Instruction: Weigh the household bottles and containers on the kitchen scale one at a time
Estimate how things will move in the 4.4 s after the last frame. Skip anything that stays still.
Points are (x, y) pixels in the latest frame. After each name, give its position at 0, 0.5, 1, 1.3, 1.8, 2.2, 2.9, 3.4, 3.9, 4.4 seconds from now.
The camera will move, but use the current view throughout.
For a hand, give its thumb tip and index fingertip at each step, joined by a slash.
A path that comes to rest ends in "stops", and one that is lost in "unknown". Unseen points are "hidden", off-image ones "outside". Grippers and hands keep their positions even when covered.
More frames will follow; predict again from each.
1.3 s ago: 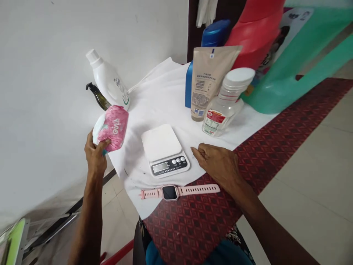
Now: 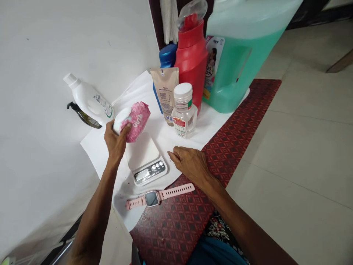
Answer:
pink wet wipes pack: (132, 121) (153, 104) (151, 106) stops
white detergent bottle: (91, 101) (91, 101) (93, 103) (91, 104) (76, 142) (63, 158) (103, 139) (102, 139) (120, 138) (228, 93)
left hand: (131, 123)/(120, 120) (157, 105)/(147, 97) (94, 106)/(87, 109) (90, 104)/(92, 112) (69, 145)/(71, 157) (49, 169)/(57, 190) (93, 157)/(99, 171) (90, 154)/(93, 160) (111, 158)/(103, 175) (245, 106)/(215, 112)
right hand: (170, 152)/(175, 159) (171, 150)/(178, 160) (170, 151)/(178, 161) (170, 150)/(178, 160) (170, 152)/(177, 161) (170, 152)/(176, 160) (170, 151)/(176, 159) (170, 151)/(175, 159) (199, 138)/(202, 157) (241, 133)/(248, 113)

